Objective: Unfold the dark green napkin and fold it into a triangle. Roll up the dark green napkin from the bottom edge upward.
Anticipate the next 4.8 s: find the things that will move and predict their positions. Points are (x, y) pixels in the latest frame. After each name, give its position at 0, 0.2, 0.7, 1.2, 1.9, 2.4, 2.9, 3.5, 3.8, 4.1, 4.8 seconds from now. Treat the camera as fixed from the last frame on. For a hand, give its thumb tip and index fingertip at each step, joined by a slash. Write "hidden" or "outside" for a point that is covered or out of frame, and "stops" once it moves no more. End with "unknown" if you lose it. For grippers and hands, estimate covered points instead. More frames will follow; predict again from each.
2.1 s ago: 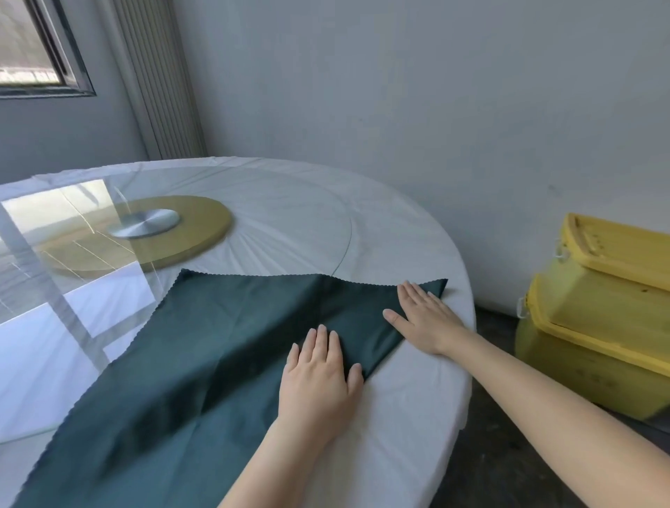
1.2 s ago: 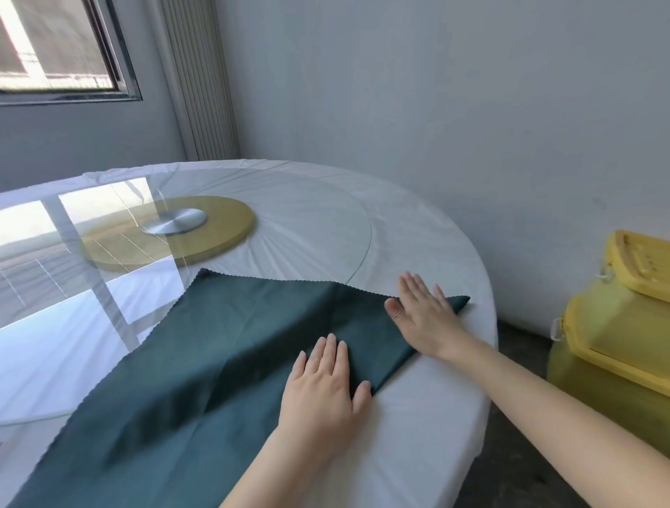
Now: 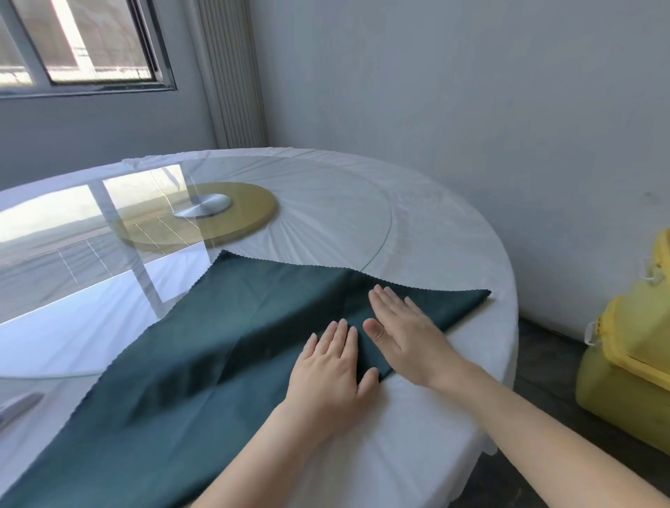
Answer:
dark green napkin: (243, 351) (233, 353) (243, 358) (242, 346) (211, 384) (212, 382) (239, 369) (252, 357) (244, 362) (245, 367) (242, 375)
left hand: (378, 366)/(355, 317) (374, 358)/(358, 316) (269, 426)/(256, 361) (273, 418)/(259, 371) outside/(117, 453) outside/(69, 475) (159, 444)/(177, 435) (270, 425)/(241, 374) (232, 462)/(215, 387) outside/(167, 413) outside/(150, 494)
right hand: (371, 321)/(373, 287) (354, 338)/(349, 301) (336, 356)/(339, 308) (269, 423)/(261, 353) (259, 424)/(261, 357) (256, 425)/(264, 353) (270, 396)/(263, 354) (292, 417)/(305, 333) (340, 392)/(341, 322) (362, 361)/(369, 317) (377, 398)/(367, 359)

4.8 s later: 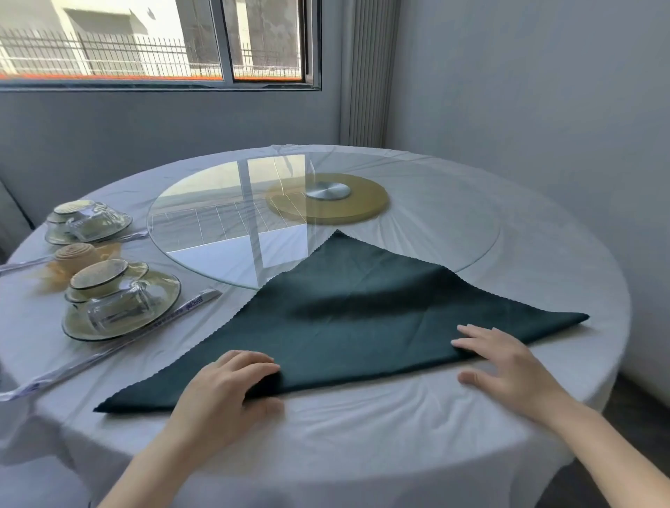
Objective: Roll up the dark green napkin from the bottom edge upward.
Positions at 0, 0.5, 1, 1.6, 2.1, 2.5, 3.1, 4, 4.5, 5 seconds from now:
left hand: (287, 398)/(280, 372) (246, 372)/(246, 382) (388, 391)/(404, 369) (458, 407)/(440, 385) (460, 370)/(440, 379) (473, 380)/(456, 342) (461, 371)/(438, 376) (383, 412)/(372, 350) (261, 366)/(260, 366) (244, 357)/(233, 321)
right hand: (452, 370)/(448, 343) (455, 365)/(455, 373) (442, 351)/(459, 353) (497, 339)/(498, 347) (464, 361)/(458, 344) (495, 373)/(476, 335) (532, 353)/(533, 311) (395, 388)/(381, 335) (378, 398)/(360, 341) (360, 381)/(366, 353)

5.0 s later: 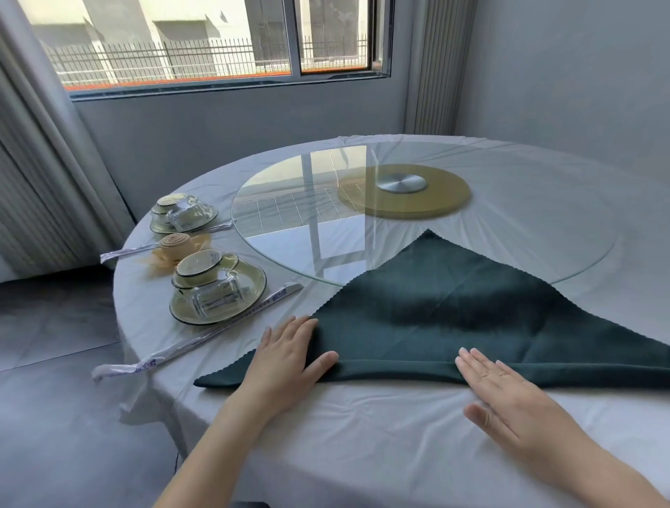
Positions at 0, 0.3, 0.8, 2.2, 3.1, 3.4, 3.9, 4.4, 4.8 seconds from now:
dark green napkin: (431, 317) (431, 317) (433, 320) (452, 316) (456, 321) (452, 318) (450, 319) (448, 319) (444, 319)
left hand: (335, 355)/(317, 315) (308, 346)/(293, 309) (344, 354)/(346, 340) (460, 366)/(471, 350) (530, 417)/(510, 348) (517, 390)/(499, 375) (504, 393)/(477, 385) (504, 394)/(474, 382) (498, 401)/(472, 395)
right hand: (459, 395)/(460, 363) (461, 397)/(458, 359) (475, 416)/(458, 348) (489, 365)/(505, 364) (556, 395)/(527, 340) (597, 408)/(558, 347) (654, 406)/(632, 351) outside outside

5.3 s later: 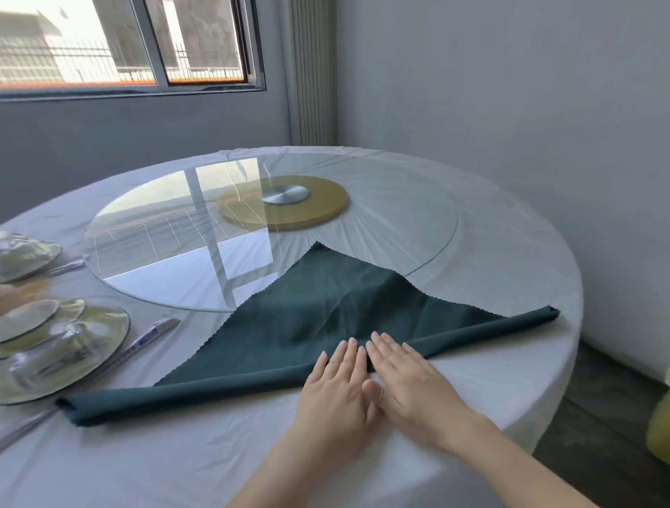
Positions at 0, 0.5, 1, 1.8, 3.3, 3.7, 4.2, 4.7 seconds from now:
dark green napkin: (327, 325) (327, 323) (315, 325) (308, 327) (324, 337) (326, 330) stops
left hand: (374, 391)/(357, 382) (333, 379)/(307, 393) (273, 419)/(252, 356) (161, 437)/(183, 374) (267, 399)/(263, 415) (265, 376)/(268, 366) (381, 388)/(376, 358) (376, 381)/(367, 385)
right hand: (373, 389)/(364, 332) (327, 383)/(344, 376) (339, 396)/(334, 338) (342, 397)/(336, 337) (368, 388)/(365, 384) (380, 350)/(382, 352) (396, 362)/(378, 331) (450, 352)/(448, 314)

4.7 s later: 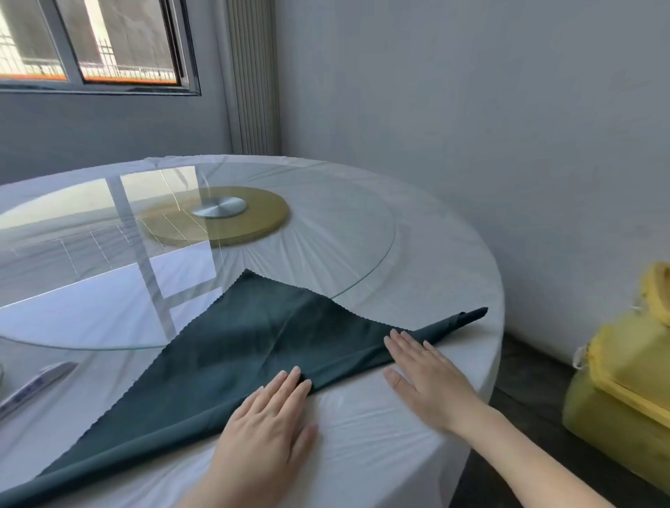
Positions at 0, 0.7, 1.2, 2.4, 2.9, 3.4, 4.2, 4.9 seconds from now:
dark green napkin: (262, 358) (259, 359) (248, 359) (245, 361) (222, 371) (228, 372) (256, 359) (261, 362)
left hand: (311, 410)/(304, 413) (312, 407)/(306, 389) (311, 417)/(313, 370) (172, 499)/(186, 407) outside/(70, 455) outside (201, 423)/(210, 416) (187, 394)/(199, 389)
right hand: (385, 370)/(384, 329) (433, 338)/(441, 312) (345, 369)/(342, 319) (277, 420)/(275, 389) (273, 424)/(259, 371) (277, 422)/(260, 369) (308, 388)/(295, 361) (316, 370)/(320, 369)

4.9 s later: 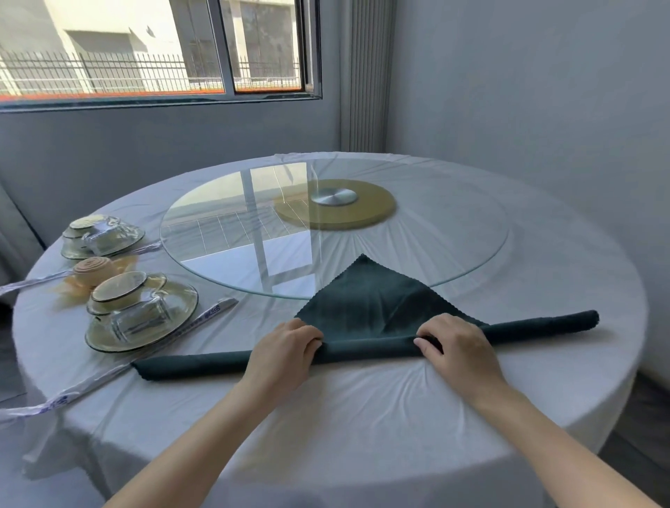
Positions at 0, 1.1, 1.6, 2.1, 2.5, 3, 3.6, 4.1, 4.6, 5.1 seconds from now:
dark green napkin: (372, 327) (364, 324) (365, 321) (364, 322) (364, 319) (367, 322) (364, 318) stops
left hand: (314, 337)/(321, 337) (419, 367)/(411, 318) (414, 373)/(410, 321) (422, 371)/(410, 324) (425, 365)/(409, 322) (395, 376)/(362, 327) (350, 384)/(322, 328) (320, 382)/(305, 331) (266, 382)/(245, 339) (223, 369)/(195, 342)
right hand: (418, 344)/(422, 344) (463, 348)/(475, 317) (506, 338)/(526, 315) (547, 326)/(577, 314) (477, 323)/(491, 295) (411, 354)/(415, 316) (375, 364)/(367, 323) (358, 370)/(354, 327) stops

